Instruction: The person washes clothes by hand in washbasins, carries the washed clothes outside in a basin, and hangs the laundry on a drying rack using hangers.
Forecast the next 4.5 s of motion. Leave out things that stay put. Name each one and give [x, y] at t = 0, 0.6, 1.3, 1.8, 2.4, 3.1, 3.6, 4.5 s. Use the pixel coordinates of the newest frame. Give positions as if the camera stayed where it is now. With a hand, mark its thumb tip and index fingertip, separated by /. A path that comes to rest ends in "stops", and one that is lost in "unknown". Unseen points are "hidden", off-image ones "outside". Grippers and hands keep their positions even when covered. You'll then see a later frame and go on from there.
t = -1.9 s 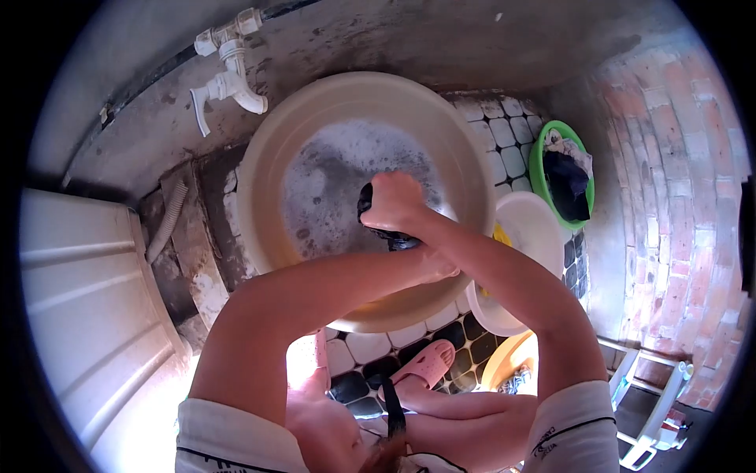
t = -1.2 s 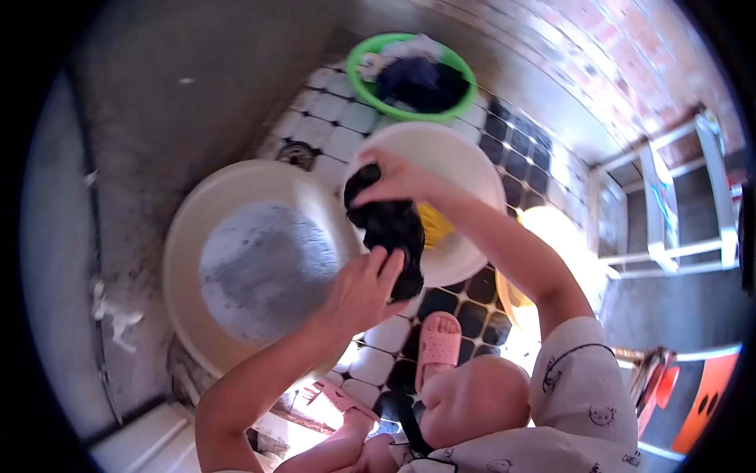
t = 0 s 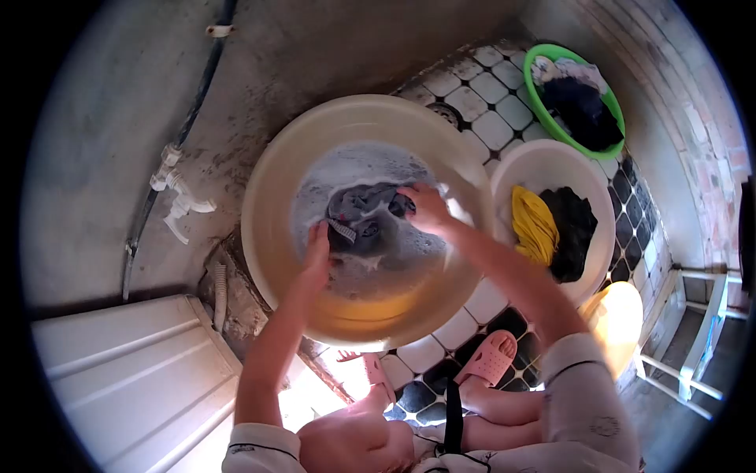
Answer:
large beige washbasin: [366, 222] [366, 222] [366, 222] [366, 222] [366, 222] [366, 222] [366, 222] [347, 218]
white plastic basin: [552, 221] [552, 221] [552, 221] [552, 221] [552, 221] [552, 221] [552, 221] [536, 224]
small grey garment: [366, 219] [328, 229] [356, 240] [321, 216] [330, 225] [288, 224] [344, 259] [634, 222]
left hand: [323, 220]/[324, 222] [319, 202]/[337, 200] [339, 221]/[336, 216] [324, 206]/[340, 205] [329, 217]/[346, 203] [307, 214]/[330, 207] [352, 249]/[364, 256] [275, 278]/[274, 271]
right hand: [402, 217]/[396, 187] [303, 251]/[311, 241] [360, 231]/[366, 216] [314, 224]/[323, 210] [307, 254]/[313, 247] [299, 214]/[306, 216] [353, 228]/[358, 237] [538, 295]/[531, 289]

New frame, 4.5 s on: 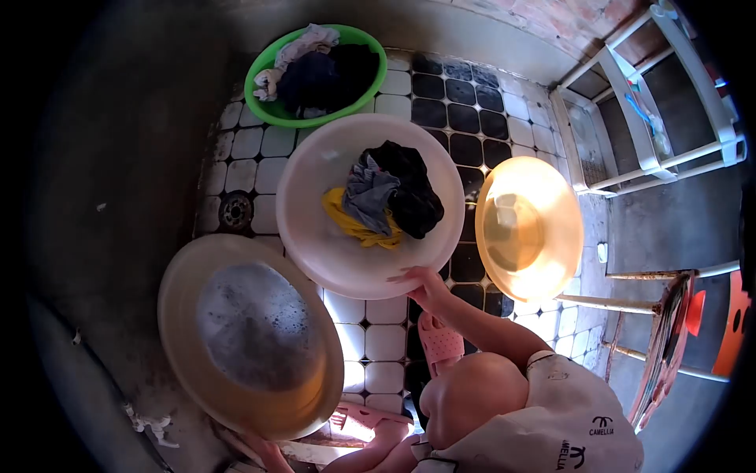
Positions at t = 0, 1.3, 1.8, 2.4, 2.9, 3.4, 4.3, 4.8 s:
large beige washbasin: [250, 336] [238, 317] [237, 305] [237, 294] [233, 310] [221, 309] [304, 328] [464, 363]
white plastic basin: [370, 206] [453, 125] [452, 112] stops
left hand: [242, 419]/[241, 414] [186, 401]/[177, 392] unknown
right hand: [410, 270]/[405, 267] [468, 180]/[460, 186] unknown

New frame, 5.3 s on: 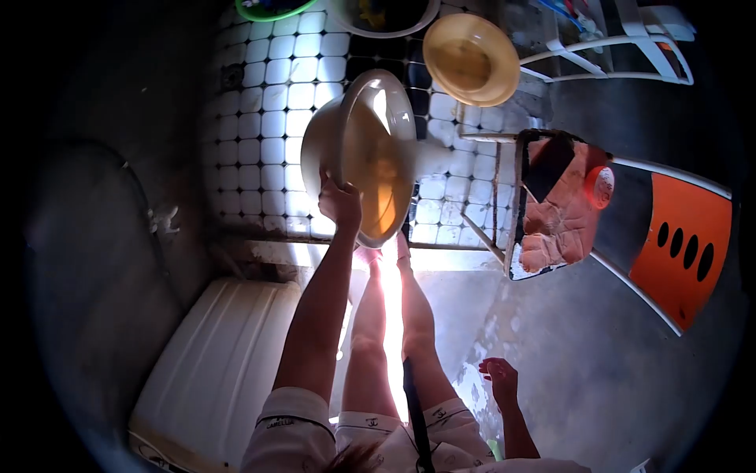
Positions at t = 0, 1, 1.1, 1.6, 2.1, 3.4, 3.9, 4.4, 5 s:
large beige washbasin: [360, 158] [198, 266] [188, 311] hidden outside hidden hidden hidden hidden
small orange basin: [470, 59] [470, 59] [470, 59] [470, 59] [470, 59] [470, 59] [429, 30] [296, 109] hidden
left hand: [344, 186]/[324, 170] [211, 327]/[214, 330] [215, 367]/[219, 368] outside outside [268, 340]/[273, 333] [289, 297]/[299, 301] [279, 306]/[287, 304] outside
right hand: [490, 363]/[485, 362] [490, 349]/[482, 347] [484, 347]/[477, 343] [397, 327]/[402, 316] [318, 364]/[323, 357] [419, 74]/[430, 90] [432, 55]/[435, 61] [365, 117]/[368, 119] [183, 436]/[185, 423]

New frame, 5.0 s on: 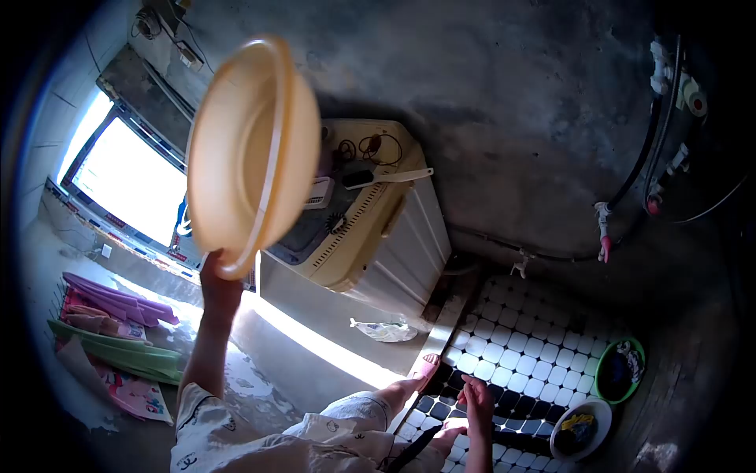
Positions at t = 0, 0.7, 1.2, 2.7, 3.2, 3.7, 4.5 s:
small orange basin: [250, 160] hidden hidden hidden hidden [218, 186] [218, 186]
green laundry basin: [620, 370] [620, 370] [620, 370] [534, 375] [516, 391] [490, 405] [215, 359]
left hand: [240, 258]/[240, 248] [307, 249]/[303, 242] [466, 379]/[463, 382] [516, 362]/[513, 355] [491, 363]/[490, 361] [392, 419]/[396, 416] [175, 376]/[174, 375]
right hand: [465, 385]/[464, 378] [493, 427]/[493, 427] [558, 412]/[558, 412] [571, 386]/[567, 390] [561, 411]/[557, 409] [546, 413]/[539, 409] [194, 322]/[198, 319]

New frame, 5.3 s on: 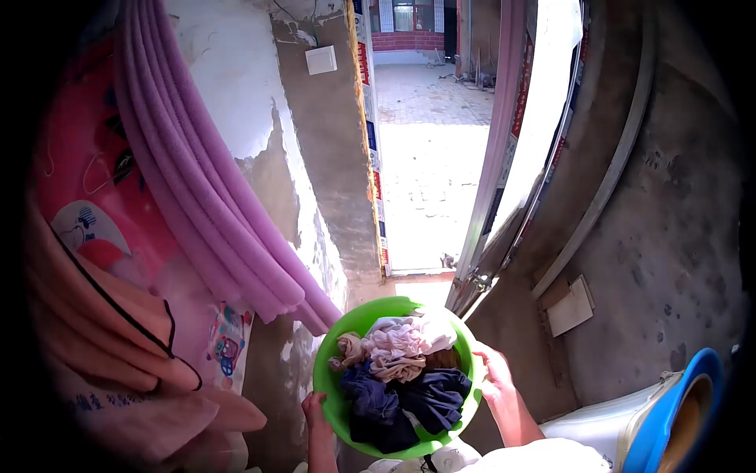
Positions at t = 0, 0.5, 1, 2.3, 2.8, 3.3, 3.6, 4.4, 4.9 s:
green laundry basin: [398, 377] [384, 234] [464, 183] [471, 113] [440, 97] [409, 86] [382, 84] [321, 102] [306, 149]
left hand: [322, 395]/[324, 391] [330, 259]/[333, 258] [435, 186]/[435, 189] [457, 109]/[458, 113] [426, 94]/[427, 97] [397, 87]/[398, 89] [372, 87]/[372, 89] [315, 104]/[316, 106] [307, 154]/[307, 156]
right hand: [473, 350]/[466, 344] [433, 200]/[430, 202] [515, 190]/[518, 197] [493, 111]/[492, 114] [461, 96]/[460, 98] [426, 80]/[425, 81] [396, 75]/[395, 76] [330, 92]/[329, 94] [307, 140]/[307, 141]

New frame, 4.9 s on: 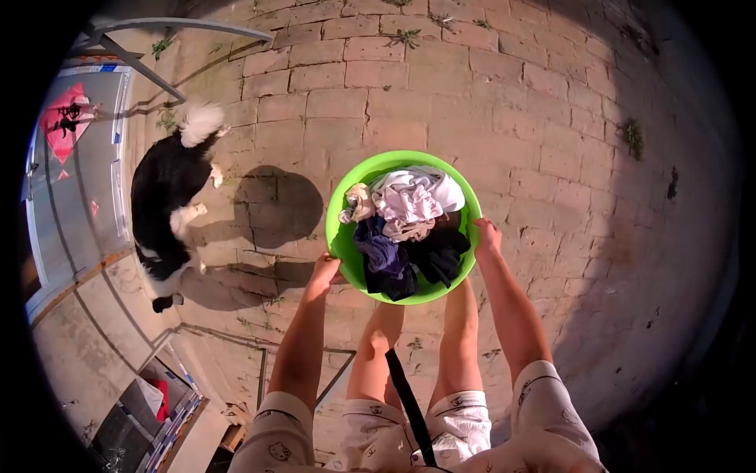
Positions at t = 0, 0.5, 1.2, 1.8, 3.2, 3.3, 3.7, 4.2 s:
green laundry basin: [404, 227] [393, 198] [406, 201] stops
beige and pale pink underwear bunch: [409, 213] [409, 213] [430, 213] [452, 259] [296, 457] [300, 464] [284, 468] [269, 467]
navy blue underwear: [378, 247] [378, 247] [378, 247] [375, 214] outside outside outside outside
left hand: [341, 255]/[341, 249] [348, 227]/[347, 226] [363, 214]/[361, 210] [374, 224]/[370, 224] outside outside outside outside
right hand: [476, 222]/[476, 218] [442, 196]/[445, 187] [414, 207]/[418, 197] [434, 251]/[440, 238] outside outside outside outside

